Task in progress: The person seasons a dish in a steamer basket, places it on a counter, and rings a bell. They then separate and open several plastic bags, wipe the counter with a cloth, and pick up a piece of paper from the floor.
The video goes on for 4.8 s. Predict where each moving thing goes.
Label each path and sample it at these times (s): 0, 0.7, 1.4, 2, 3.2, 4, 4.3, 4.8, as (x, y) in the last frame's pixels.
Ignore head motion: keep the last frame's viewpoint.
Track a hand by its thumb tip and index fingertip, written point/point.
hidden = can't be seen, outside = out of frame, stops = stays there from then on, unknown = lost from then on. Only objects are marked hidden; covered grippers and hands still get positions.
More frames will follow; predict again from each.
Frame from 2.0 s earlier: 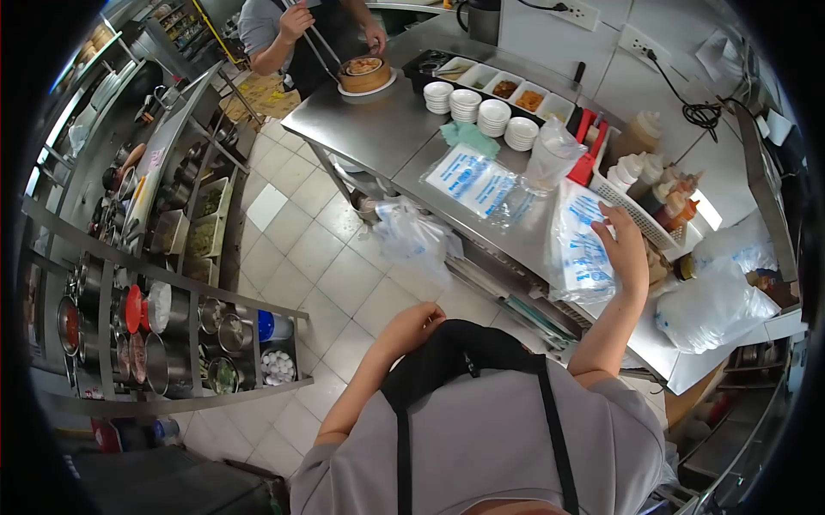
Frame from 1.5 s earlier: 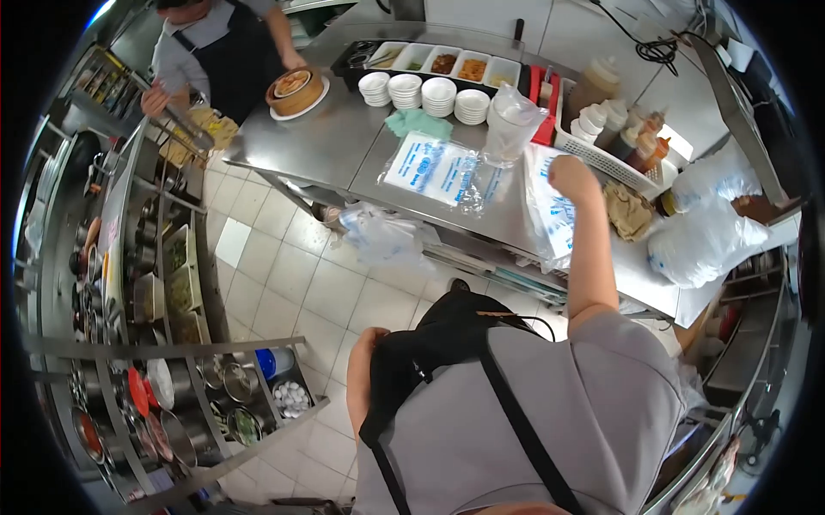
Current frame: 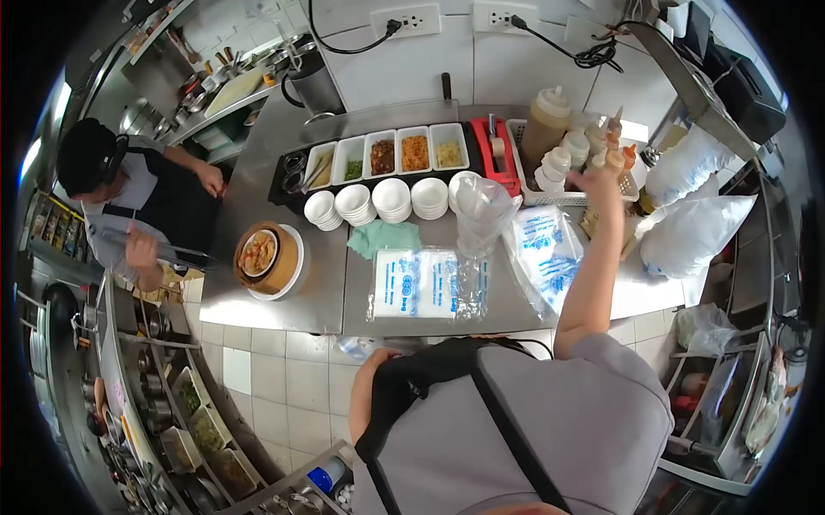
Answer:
white seasoning bottle: (553, 170) (571, 112) (260, 225) (258, 224) (540, 166) stops
dark sauce squeeze bottle: hidden hidden hidden hidden hidden (612, 147) (467, 136) (283, 234)
left hand: (397, 369)/(398, 354) (367, 357)/(374, 351) (321, 372)/(325, 364) (304, 368)/(306, 360) (360, 334)/(366, 327) (336, 344)/(343, 339) (328, 344)/(333, 339) (303, 357)/(305, 355)
right hand: (569, 176)/(584, 181) (546, 118)/(570, 101) (259, 218)/(250, 219) (264, 217)/(248, 213) (572, 157)/(599, 159) (590, 145)/(619, 131) (417, 146)/(439, 93) (283, 238)/(261, 229)

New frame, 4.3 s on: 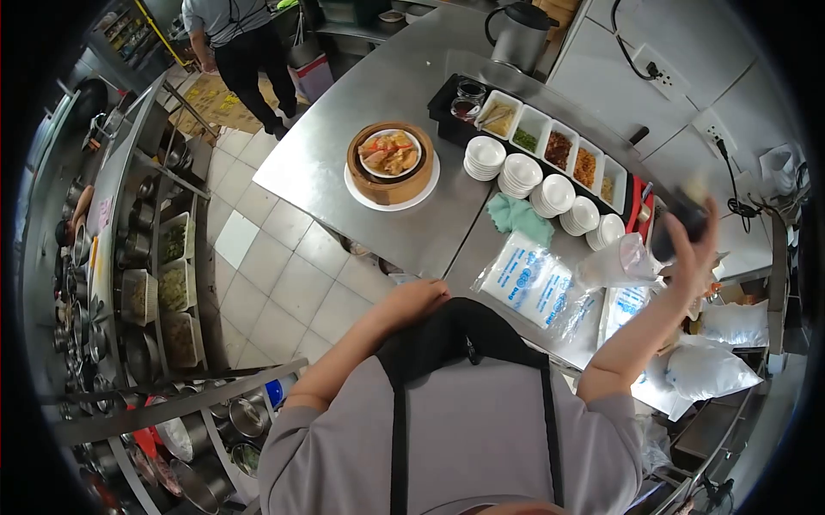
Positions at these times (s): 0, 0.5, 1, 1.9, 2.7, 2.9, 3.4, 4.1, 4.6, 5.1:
dark sauce squeeze bottle: (681, 223) (437, 155) (438, 139) (709, 284) hidden hidden hidden hidden hidden hidden
small metal spoon: hidden hidden hidden hidden hidden (460, 105) (468, 96) (474, 106) (404, 108) (413, 128)
left hand: (439, 298)/(444, 295) (402, 298)/(402, 296) (400, 298)/(400, 296) (384, 208)/(371, 199) (375, 195)/(366, 191) (373, 195)/(366, 191) (372, 198)/(368, 185) (370, 200)/(354, 187) stops
right hand: (671, 214)/(700, 190) (452, 162)/(434, 138) (453, 144)/(437, 123) (702, 271)/(720, 284) (569, 104)/(566, 88) (464, 107)/(468, 103) (486, 85)/(486, 85) (487, 108)/(491, 109) (433, 111)/(437, 110) (434, 129)/(436, 129)

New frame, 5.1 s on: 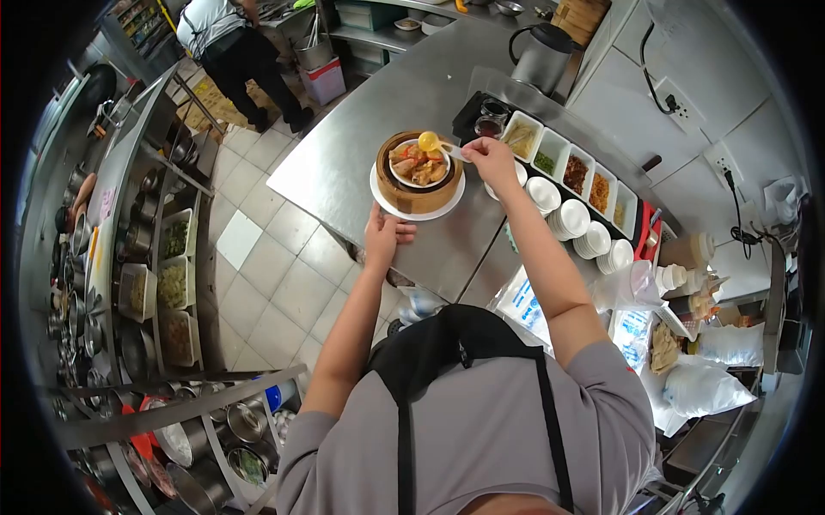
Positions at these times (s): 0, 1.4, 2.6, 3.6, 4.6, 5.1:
bamboo steamer of food on a white plate: (419, 173) (420, 165) (418, 170) (409, 167) (489, 296) (646, 495)
small metal spoon: (442, 145) (512, 110) (505, 104) (491, 106) hidden hidden
left hand: (394, 214)/(376, 198) (393, 219)/(377, 198) (392, 217)/(373, 200) (391, 203)/(390, 200) (413, 290)/(413, 279) (583, 438)/(587, 421)
right hand: (463, 148)/(465, 148) (541, 101)/(541, 105) (541, 98)/(538, 102) (534, 111)/(530, 115) (502, 292)/(501, 285) (619, 463)/(625, 451)

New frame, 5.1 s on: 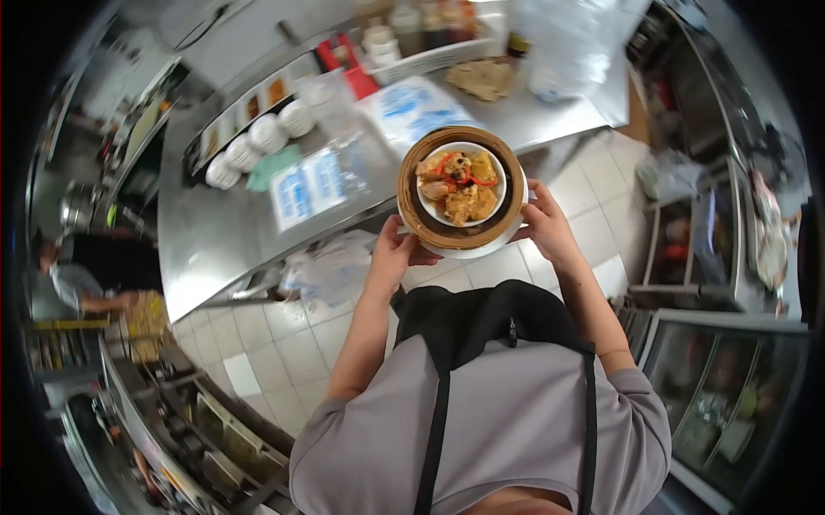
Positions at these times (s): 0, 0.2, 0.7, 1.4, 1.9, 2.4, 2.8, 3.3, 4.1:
bamboo steamer of food on a white plate: (460, 189) (577, 188) (675, 148) (608, 24) outside outside stops
left hand: (420, 227)/(415, 210) (533, 206)/(529, 196) (655, 127)/(642, 132) (645, 106)/(639, 102) (622, 125)/(614, 125) (620, 109)/(611, 110) (626, 115)/(618, 115) (626, 104)/(618, 103) (680, 76)/(670, 68)
right hand: (519, 199)/(513, 183) (617, 217)/(614, 202) (689, 183)/(689, 176) (629, 40)/(627, 37) (574, 6)/(572, 8) (550, 5)/(547, 0) outside outside unknown

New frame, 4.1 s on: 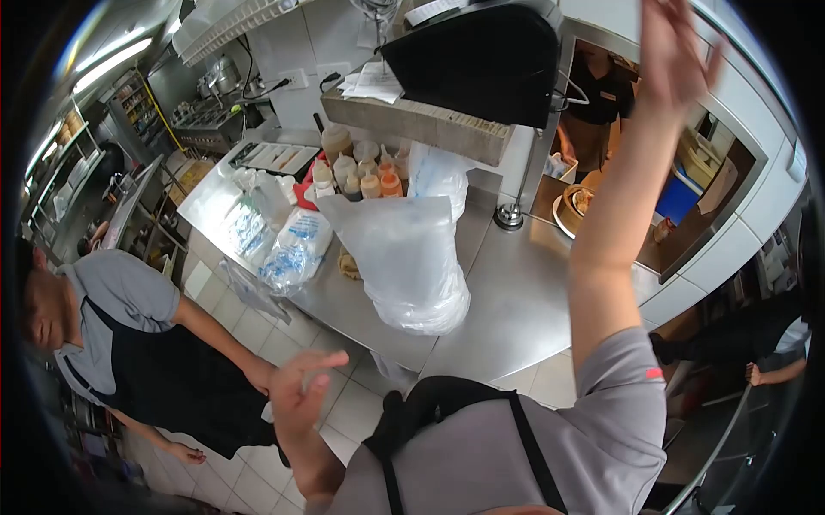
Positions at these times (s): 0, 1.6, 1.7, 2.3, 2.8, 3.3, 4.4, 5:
tan cloth: (348, 264) (346, 243) (352, 243) (343, 245) stops
large blue-printed pack of plastic bags: (295, 248) (295, 248) (295, 248) (296, 244) (290, 244) (270, 245) (281, 243) (281, 243)
clear plastic bag: hidden hidden hidden hidden hidden (302, 249) (230, 267) (227, 307)
left hand: (328, 372)/(333, 354) (226, 127)/(243, 120) (227, 161)/(236, 151) (244, 270)/(244, 262) (269, 283)/(274, 266) (240, 292)/(251, 279) (238, 256)/(253, 228) (217, 307)/(226, 307)
right hand: (729, 50)/outside (340, 257)/(340, 256) (346, 254)/(348, 255) (277, 260)/(278, 248) (260, 277)/(264, 270) (323, 246)/(323, 239) (238, 235)/(239, 235) (262, 298)/(260, 307)

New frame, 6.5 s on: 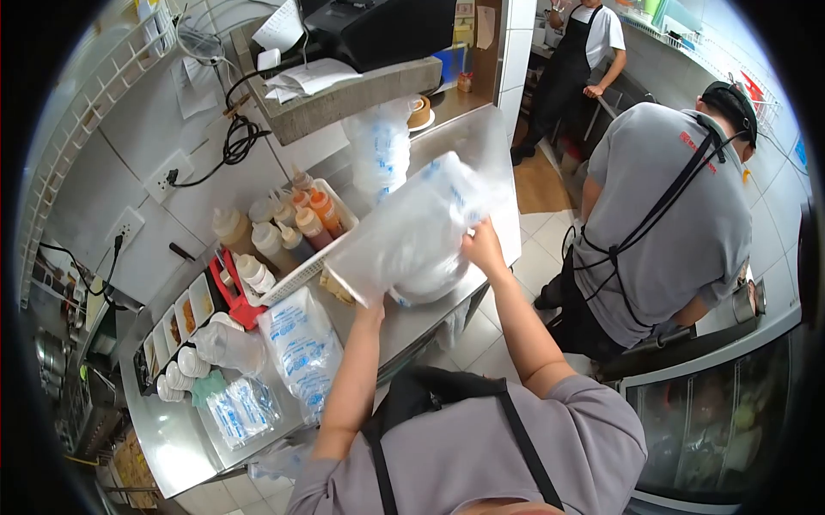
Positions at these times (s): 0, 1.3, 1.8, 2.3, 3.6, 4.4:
large blue-printed pack of plastic bags: (304, 348) (304, 348) (304, 348) (307, 336) (265, 368) (265, 368)
clear plastic bag: (410, 229) (409, 213) stops
clear plastic bag: hidden hidden hidden hidden (309, 318) (339, 346)
left hand: (377, 263)/(377, 256) (425, 266)/(404, 250) (308, 411)/(293, 393) (307, 367)/(304, 365) (314, 377)/(297, 361) (297, 343)/(279, 354)
right hand: (467, 228)/(464, 222) (445, 226)/(456, 203) (352, 285)/(352, 281) (335, 391)/(329, 395) (353, 273)/(340, 279) (393, 287)/(380, 261)

